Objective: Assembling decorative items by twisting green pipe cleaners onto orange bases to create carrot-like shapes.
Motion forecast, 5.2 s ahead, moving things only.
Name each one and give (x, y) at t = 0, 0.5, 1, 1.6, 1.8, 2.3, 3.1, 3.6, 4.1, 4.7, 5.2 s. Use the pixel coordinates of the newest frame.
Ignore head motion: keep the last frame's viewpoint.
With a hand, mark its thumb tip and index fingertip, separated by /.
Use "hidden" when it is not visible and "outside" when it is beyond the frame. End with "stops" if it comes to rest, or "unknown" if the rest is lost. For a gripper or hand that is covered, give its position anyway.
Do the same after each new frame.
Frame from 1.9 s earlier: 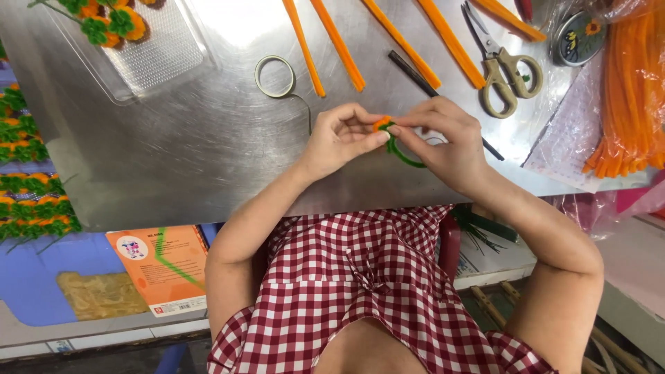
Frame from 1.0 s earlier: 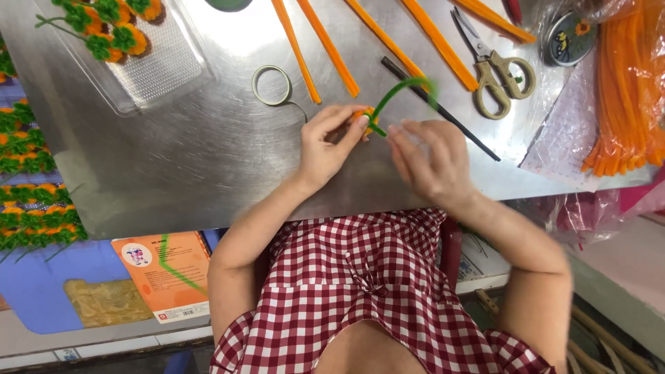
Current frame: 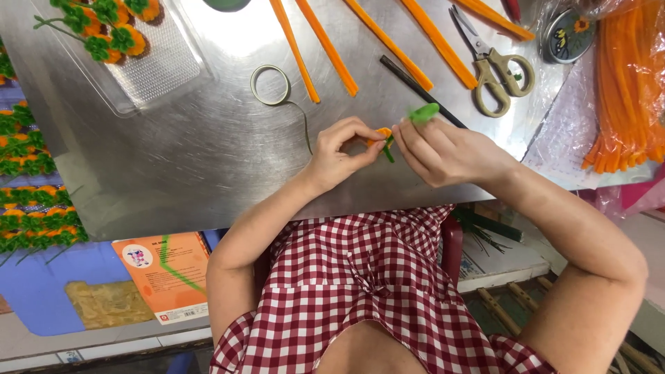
orange pipe-cleaner ornament with green stem: (387, 138) (383, 132) (384, 131) (388, 158) (388, 163) (392, 148) (393, 136) (378, 137) (376, 128) (379, 119) (390, 142)
left hand: (385, 143)/(385, 135) (382, 147)/(382, 144) (384, 133)/(385, 115) (393, 169)/(401, 143) (391, 172)/(399, 148) (394, 154)/(400, 134) (395, 146)/(395, 119) (377, 137)/(377, 130) (372, 127)/(377, 110) (375, 125)/(378, 109) (393, 147)/(397, 131)
right hand: (404, 122)/(394, 128) (400, 135)/(397, 130) (391, 125)/(391, 126) (402, 160)/(396, 156) (410, 170)/(405, 164) (403, 154)/(401, 150) (398, 140)/(404, 143) (386, 138)/(385, 128) (383, 142)/(387, 122) (384, 133)/(381, 122) (416, 141)/(418, 136)

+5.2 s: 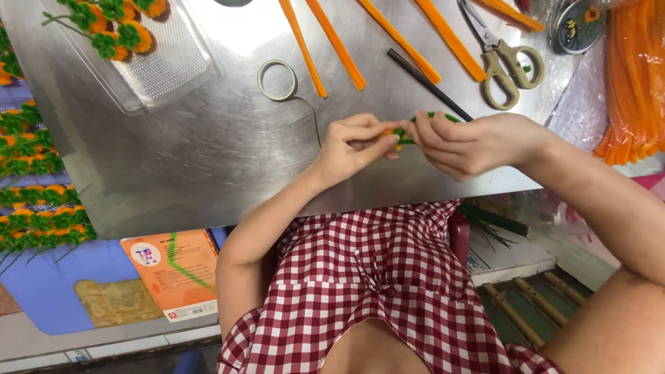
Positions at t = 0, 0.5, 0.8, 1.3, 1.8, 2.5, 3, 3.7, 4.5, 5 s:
orange pipe-cleaner ornament with green stem: (396, 135) (369, 105) (377, 117) (391, 150) (391, 151) (399, 121) (399, 124) (398, 135) (406, 156) (399, 153)
left hand: (398, 141)/(402, 123) (367, 110)/(361, 94) (373, 122)/(371, 109) (390, 150)/(390, 130) (388, 156)/(401, 134) (396, 127)/(402, 115) (392, 131)/(397, 117) (403, 146)/(405, 115) (404, 163)/(418, 141) (400, 161)/(414, 125)
right hand: (423, 133)/(424, 128) (390, 162)/(386, 152) (379, 135)/(378, 130) (417, 150)/(403, 139) (410, 157)/(409, 142) (424, 136)/(422, 136) (405, 124)/(407, 118) (404, 129)/(408, 123) (418, 157)/(419, 152) (423, 161)/(418, 157)

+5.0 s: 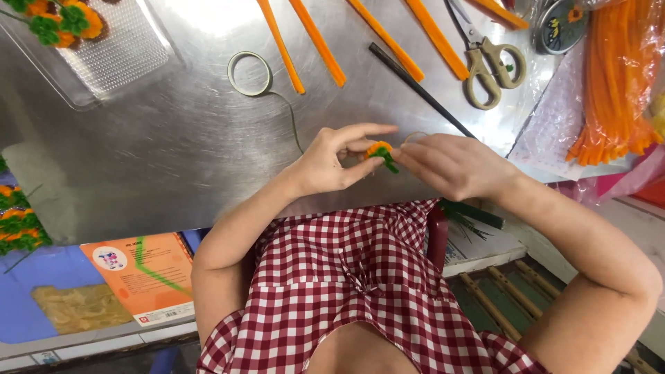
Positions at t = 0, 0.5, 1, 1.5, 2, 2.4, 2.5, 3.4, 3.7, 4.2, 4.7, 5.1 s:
orange pipe-cleaner ornament with green stem: (381, 153) (381, 146) (377, 141) (370, 130) (362, 112) (365, 124) (361, 128) (358, 117) (361, 121) (368, 136) (371, 142) (381, 136)
left hand: (382, 161)/(396, 124) (380, 153)/(391, 113) (376, 143)/(378, 126) (367, 133)/(372, 115) (356, 116)/(355, 94) (362, 123)/(361, 109) (361, 126)/(359, 110) (356, 119)/(354, 105) (361, 123)/(359, 105) (364, 136)/(369, 118) (367, 143)/(372, 127) (374, 144)/(384, 130)
right hand: (405, 161)/(400, 157) (391, 154)/(395, 152) (380, 138)/(385, 133) (376, 132)/(380, 125) (367, 145)/(366, 146) (377, 102)/(395, 120) (393, 122)/(393, 134) (363, 134)/(365, 130) (375, 157)/(366, 150) (376, 132)/(379, 129) (394, 143)/(389, 140) (391, 139)/(395, 130)

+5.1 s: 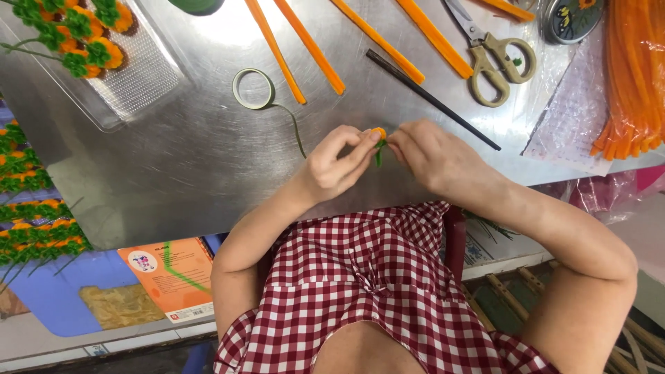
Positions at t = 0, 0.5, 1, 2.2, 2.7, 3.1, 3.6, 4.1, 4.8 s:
orange pipe-cleaner ornament with green stem: (379, 139) (374, 140) (372, 138) (388, 126) (382, 136) (388, 115) (376, 108) (368, 106) (348, 109)
left hand: (373, 147)/(381, 132) (367, 149)/(377, 137) (368, 138)/(370, 122) (385, 135)/(393, 120) (383, 141)/(396, 121) (389, 126)/(396, 103) (380, 118)/(384, 97) (375, 112)/(373, 85) (361, 96)/(356, 84)
right hand: (389, 141)/(393, 132) (386, 148)/(385, 144) (375, 138)/(376, 136) (399, 136)/(395, 132) (410, 145)/(386, 139) (402, 112)/(416, 126) (390, 103)/(388, 106) (385, 87)/(394, 56) (347, 170)/(314, 174)

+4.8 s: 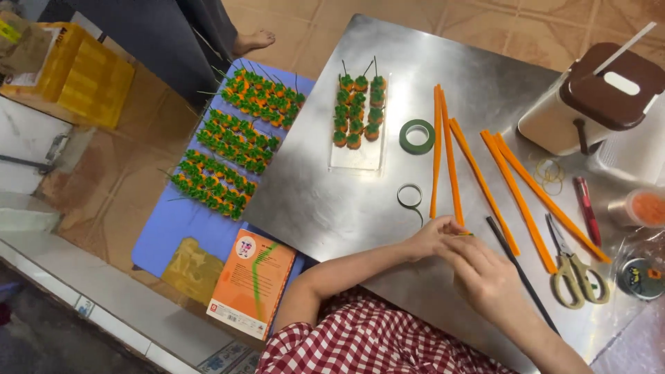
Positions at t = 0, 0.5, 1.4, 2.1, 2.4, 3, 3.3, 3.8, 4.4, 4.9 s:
orange pipe-cleaner ornament with green stem: (464, 235) (469, 234) (468, 232) (471, 246) (475, 244) (474, 251) (480, 258) (478, 254) (466, 263) (464, 270)
left hand: (467, 240)/(465, 233) (473, 241)/(481, 228) (469, 232)/(474, 223) (472, 242)/(478, 238) (471, 246)/(480, 234) (474, 253)/(482, 241) (477, 255)/(482, 247) (476, 256)/(485, 243) (470, 268)/(482, 264) (472, 281)/(478, 280)
right hand: (459, 258)/(439, 245) (470, 256)/(477, 241) (472, 246)/(479, 232) (474, 266)/(474, 248) (478, 253)/(484, 264) (485, 263)/(483, 253) (481, 261)/(475, 269) (483, 265)/(490, 255) (482, 281)/(480, 268) (483, 280)/(478, 284)

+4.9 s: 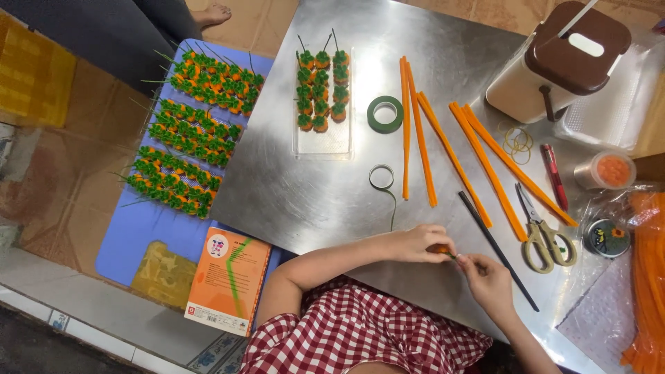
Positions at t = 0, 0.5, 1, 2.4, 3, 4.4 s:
orange pipe-cleaner ornament with green stem: (442, 249) (443, 244) (440, 249) (437, 226) (436, 242) (427, 202)
left hand: (449, 260)/(455, 258) (447, 254)/(455, 250) (446, 257)/(458, 251) (447, 235)/(457, 224) (441, 252)/(452, 240) (427, 207)/(432, 196)
right hand: (460, 258)/(456, 261) (465, 258)/(461, 249) (458, 270)/(458, 255) (427, 277)/(396, 271) (465, 249)/(451, 247) (456, 220)/(455, 213)

